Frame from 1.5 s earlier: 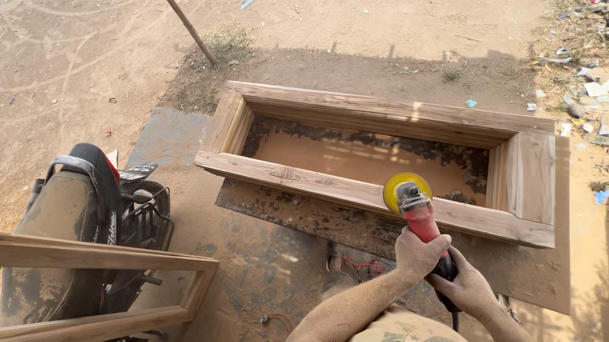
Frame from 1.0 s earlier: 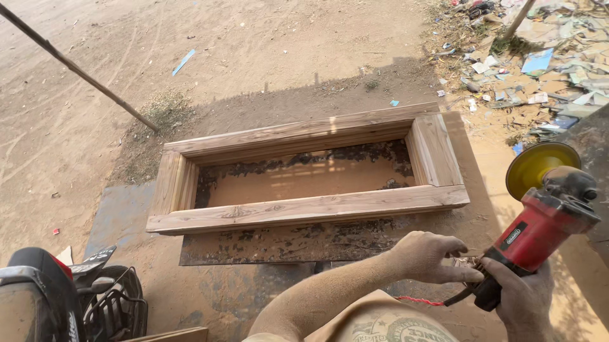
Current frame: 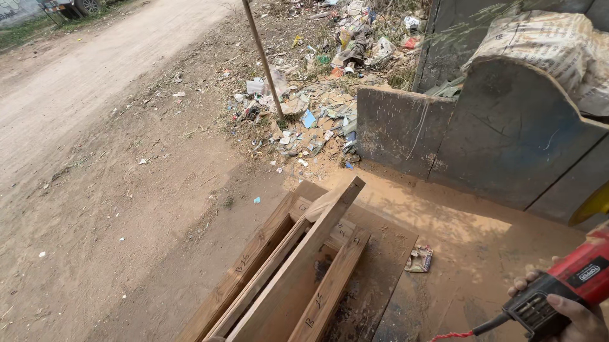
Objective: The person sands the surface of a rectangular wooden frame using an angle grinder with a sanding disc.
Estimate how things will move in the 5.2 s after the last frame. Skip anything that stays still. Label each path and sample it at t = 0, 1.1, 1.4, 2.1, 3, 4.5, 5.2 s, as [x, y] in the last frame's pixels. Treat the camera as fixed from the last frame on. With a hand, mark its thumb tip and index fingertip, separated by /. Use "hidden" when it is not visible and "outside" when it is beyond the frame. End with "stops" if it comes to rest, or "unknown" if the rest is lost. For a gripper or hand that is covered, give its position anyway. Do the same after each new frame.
red angle grinder with yellow disc: [583, 276] [572, 330] outside [493, 304] [419, 236] [390, 207] [359, 255]
rectangular wooden frame: [276, 280] [256, 316] [255, 298] [214, 312] [212, 314] [239, 293] [239, 293]
left hand: [219, 326]/[206, 299] [205, 316]/[195, 277] [227, 297]/[218, 268] outside/[252, 331] outside/[237, 326] [410, 195]/[407, 203] [375, 242]/[375, 251]
right hand: [547, 298]/[543, 273] [568, 341]/[569, 313] [551, 336]/[555, 314] [491, 297]/[497, 279] [406, 266]/[409, 245] [414, 229]/[413, 223] [384, 262]/[377, 261]

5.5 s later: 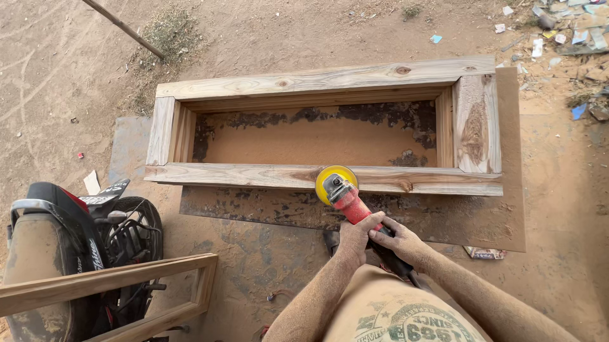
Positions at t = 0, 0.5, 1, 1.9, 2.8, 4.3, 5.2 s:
red angle grinder with yellow disc: [354, 209] [320, 196] [375, 207] [477, 221] [510, 222] [487, 237] [355, 218]
left hand: [379, 215]/[373, 217] [340, 198]/[338, 202] [399, 216]/[393, 219] [512, 242]/[495, 243] [541, 248]/[521, 247] [528, 262]/[514, 261] [375, 233]/[368, 235]
right hand: [371, 232]/[371, 226] [334, 218]/[339, 212] [390, 237]/[392, 229] [484, 257]/[478, 256] [510, 257]/[499, 252] [479, 268]/[475, 255] [367, 244]/[362, 235]

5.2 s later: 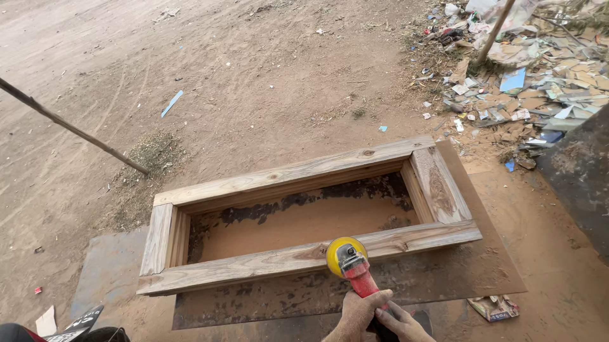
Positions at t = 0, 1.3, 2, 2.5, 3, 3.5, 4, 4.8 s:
red angle grinder with yellow disc: [363, 282] [378, 272] [501, 280] [418, 281] [327, 282] [248, 284] [276, 270] [466, 264]
left hand: [386, 293]/[380, 297] [402, 283]/[396, 289] [540, 301]/[514, 304] [449, 296]/[436, 304] [348, 289]/[343, 297] [263, 287]/[262, 297] [294, 270]/[293, 276] [499, 278]/[484, 285]
right hand: [381, 308]/[373, 301] [392, 305]/[394, 295] [511, 312]/[498, 312] [432, 314]/[416, 312] [341, 307]/[333, 306] [259, 304]/[257, 308] [290, 299]/[302, 279] [480, 306]/[479, 298]

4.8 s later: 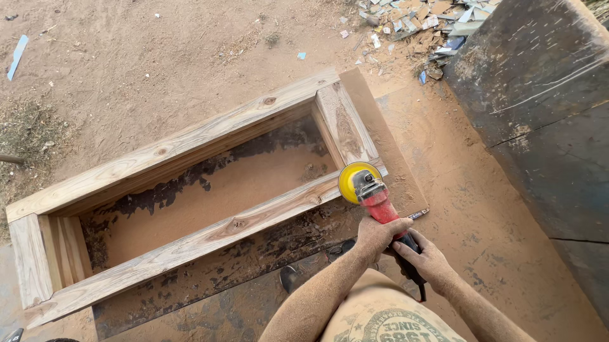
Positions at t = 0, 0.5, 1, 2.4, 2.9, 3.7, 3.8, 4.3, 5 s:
red angle grinder with yellow disc: [383, 210] [374, 167] [339, 107] [282, 107] [228, 120] [218, 134] [230, 129] [281, 111] [345, 114]
left hand: [407, 220]/[398, 226] [398, 178]/[386, 184] [357, 112]/[351, 124] [300, 105]/[297, 120] [245, 117]/[245, 128] [232, 124]/[236, 136] [244, 120]/[248, 133] [296, 104]/[297, 116] [366, 112]/[361, 125]
right hand: [396, 245]/[397, 235] [383, 194]/[384, 192] [345, 127]/[347, 130] [294, 123]/[295, 129] [240, 130]/[244, 140] [234, 147]/[246, 142] [246, 145]/[258, 139] [293, 130]/[304, 127] [356, 137]/[363, 134]

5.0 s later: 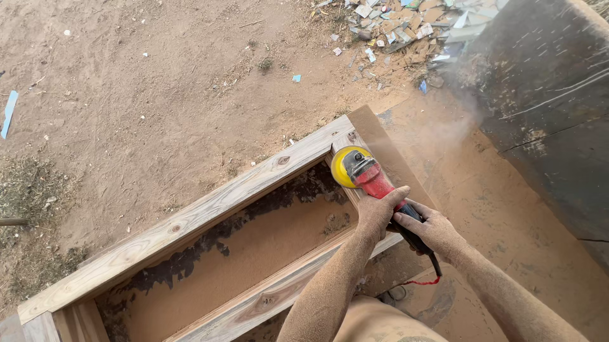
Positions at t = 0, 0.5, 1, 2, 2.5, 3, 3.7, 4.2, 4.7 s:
red angle grinder with yellow disc: [377, 184] [424, 239] [470, 288] [387, 176] [413, 221] [449, 274] [374, 153] [394, 172] [429, 218]
left hand: [405, 188]/[397, 195] [459, 249]/[447, 256] [512, 307]/[490, 305] [414, 184]/[396, 184] [445, 234]/[428, 237] [488, 293]/[467, 293] [400, 160]/[390, 166] [422, 182]/[404, 188] [460, 229]/[443, 230]
right hand: [396, 215]/[398, 202] [443, 275]/[444, 257] [482, 324]/[478, 309] [387, 217]/[396, 205] [416, 269]/[420, 251] [452, 326]/[457, 306] [376, 194]/[382, 186] [394, 212]/[402, 207] [435, 265]/[439, 253]

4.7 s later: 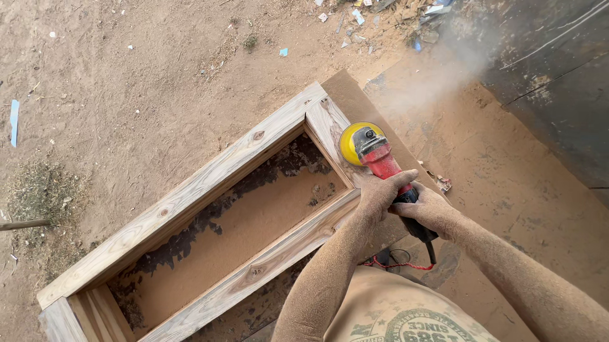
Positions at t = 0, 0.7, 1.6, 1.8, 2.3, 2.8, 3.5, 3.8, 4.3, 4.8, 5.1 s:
red angle grinder with yellow disc: [383, 166] [430, 224] [328, 147] [342, 155] [373, 187] [409, 226] [405, 218] [425, 242] [313, 295] outside outside
left hand: [412, 172]/[400, 177] [466, 238]/[447, 242] [351, 150]/[346, 155] [365, 159]/[360, 163] [401, 196]/[390, 203] [441, 240]/[426, 242] [438, 225]/[424, 223] [458, 256]/[439, 253] [341, 306]/[334, 301] outside outside
right hand: [388, 209]/[396, 199] [434, 270]/[440, 256] [336, 185]/[343, 167] [351, 195]/[359, 183] [380, 231]/[390, 215] [418, 275]/[425, 251] [420, 265]/[421, 240] [439, 291]/[439, 265] [340, 333]/[341, 304] outside outside

